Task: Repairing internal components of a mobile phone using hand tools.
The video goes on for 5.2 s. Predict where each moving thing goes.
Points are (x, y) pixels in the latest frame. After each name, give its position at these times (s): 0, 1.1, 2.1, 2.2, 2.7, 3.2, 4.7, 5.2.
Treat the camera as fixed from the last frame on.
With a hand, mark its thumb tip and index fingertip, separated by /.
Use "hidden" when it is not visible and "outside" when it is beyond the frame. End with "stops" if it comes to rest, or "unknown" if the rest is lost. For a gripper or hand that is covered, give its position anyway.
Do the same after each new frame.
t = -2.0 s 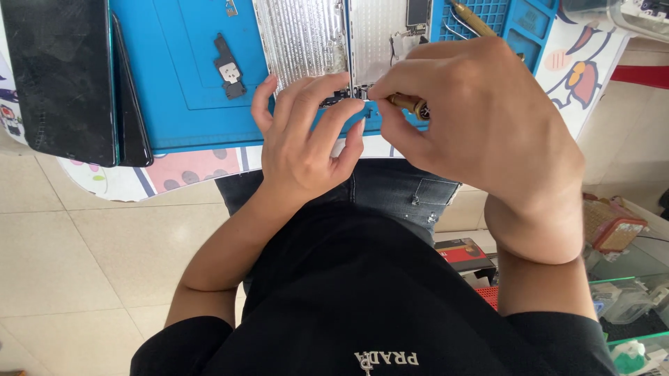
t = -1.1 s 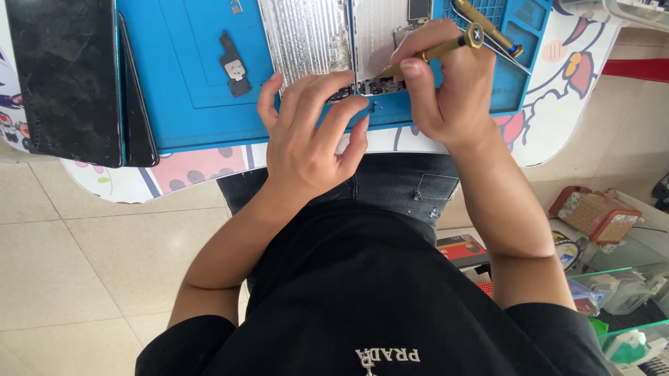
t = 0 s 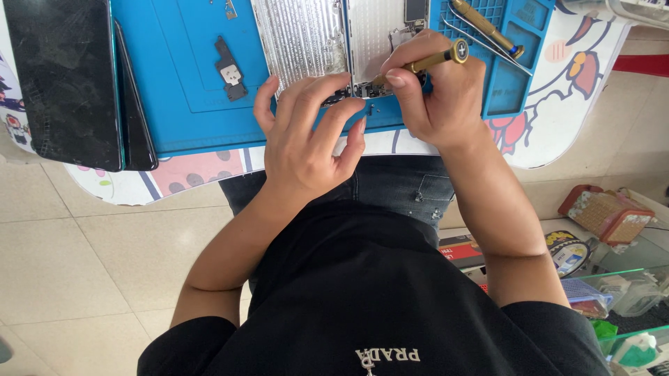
gold screwdriver with cross-marked cap: (423, 64) (452, 114) (513, 113) (513, 113) (515, 111) (508, 110) (487, 95) (490, 101)
left hand: (364, 119)/(357, 106) (385, 137)/(383, 129) (406, 118)/(400, 114) (405, 117)/(402, 112) (396, 121)/(406, 103) (385, 133)/(402, 114) (399, 119)/(414, 75) (398, 120)/(418, 75)
right hand: (387, 67)/(396, 68) (437, 116)/(427, 109) (522, 113)/(498, 102) (521, 113)/(497, 103) (527, 113)/(500, 101) (513, 109)/(491, 99) (464, 81)/(461, 83) (462, 101)/(492, 87)

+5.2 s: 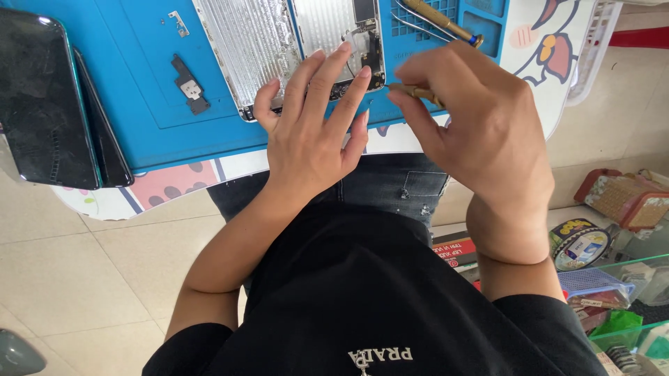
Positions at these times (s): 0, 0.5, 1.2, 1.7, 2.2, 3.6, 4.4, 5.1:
gold screwdriver with cross-marked cap: (420, 93) (411, 91) (397, 89) (408, 90) (417, 92) (461, 99) (467, 59) (435, 77)
left hand: (356, 118)/(364, 71) (359, 116)/(361, 71) (360, 117)/(362, 70) (358, 117)/(361, 72) (356, 118)/(359, 73) (368, 128)/(375, 104) (367, 121)/(364, 79) (370, 119)/(366, 77)
right hand: (395, 95)/(417, 78) (378, 102)/(409, 94) (390, 109)/(381, 47) (392, 97)/(398, 56) (407, 104)/(412, 82) (446, 99)/(452, 92) (456, 61)/(455, 59) (410, 66)/(418, 66)

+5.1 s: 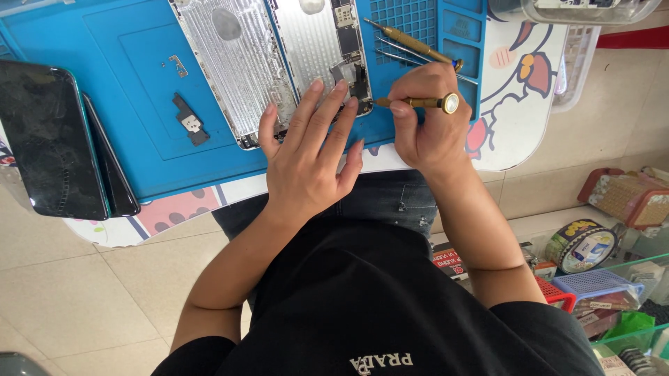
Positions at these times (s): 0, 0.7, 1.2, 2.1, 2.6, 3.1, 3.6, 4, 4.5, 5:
gold screwdriver with cross-marked cap: (416, 102) (411, 108) (398, 107) (375, 105) (411, 106) (447, 107) (434, 121) (432, 121) (406, 114) (416, 122)
left hand: (359, 142)/(353, 103) (356, 142)/(352, 102) (355, 144)/(351, 103) (355, 142)/(331, 94) (357, 144)/(340, 102) (357, 141)/(347, 102) (369, 160)/(371, 133) (365, 157)/(372, 134) (364, 152)/(365, 126) (360, 152)/(364, 133)
right hand: (392, 94)/(400, 93) (387, 114)/(390, 103) (376, 95)/(371, 59) (375, 120)/(345, 70) (382, 110)/(368, 61) (424, 114)/(427, 73) (413, 126)/(417, 92) (413, 125)/(419, 92) (414, 124)/(420, 121) (447, 100)/(452, 93)

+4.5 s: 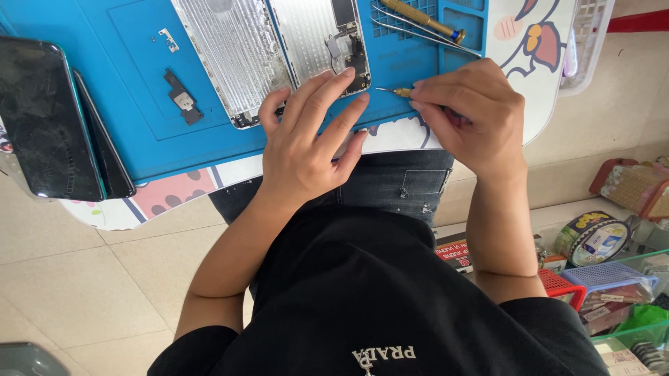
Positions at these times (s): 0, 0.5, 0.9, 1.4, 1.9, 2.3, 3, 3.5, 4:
curved metal tweezers: (423, 33) (423, 33) (423, 36) (461, 56) (387, 74) (405, 78) (400, 73) (399, 77) (462, 79)
small antenna flex piece with thin cable: (339, 48) (339, 48) (339, 48) (339, 48) (339, 48) (339, 48) (339, 48) (328, 75) (349, 102)
left hand: (362, 131)/(363, 103) (359, 131)/(362, 110) (359, 132)/(359, 100) (334, 119)/(324, 77) (333, 116)/(325, 84) (329, 111)/(328, 86) (326, 111)/(329, 88) (326, 101)/(318, 71) (350, 97)/(348, 90)
right hand: (415, 101)/(421, 97) (449, 75)/(455, 65) (459, 63)/(464, 57) (529, 41)/(521, 46) (421, 79)/(406, 66) (410, 71)/(412, 71) (403, 68)/(405, 66) (413, 69)/(409, 69) (491, 83)/(480, 80)

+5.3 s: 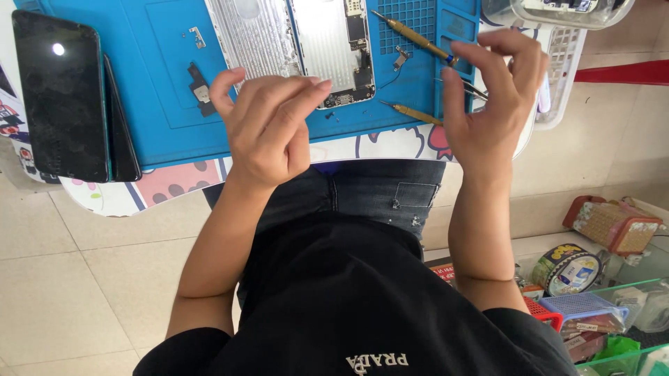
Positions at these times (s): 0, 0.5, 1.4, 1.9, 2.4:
curved metal tweezers: (473, 90) (467, 86) (459, 80) (428, 51) outside
left hand: (295, 101)/(325, 84) (304, 111)/(330, 91) (319, 108)/(335, 93) (297, 113)/(303, 87) (302, 117)/(313, 91)
right hand: (455, 75)/(457, 55) (412, 40)/(414, 36) (448, 86)/(457, 71) (410, 32)/(417, 34) outside

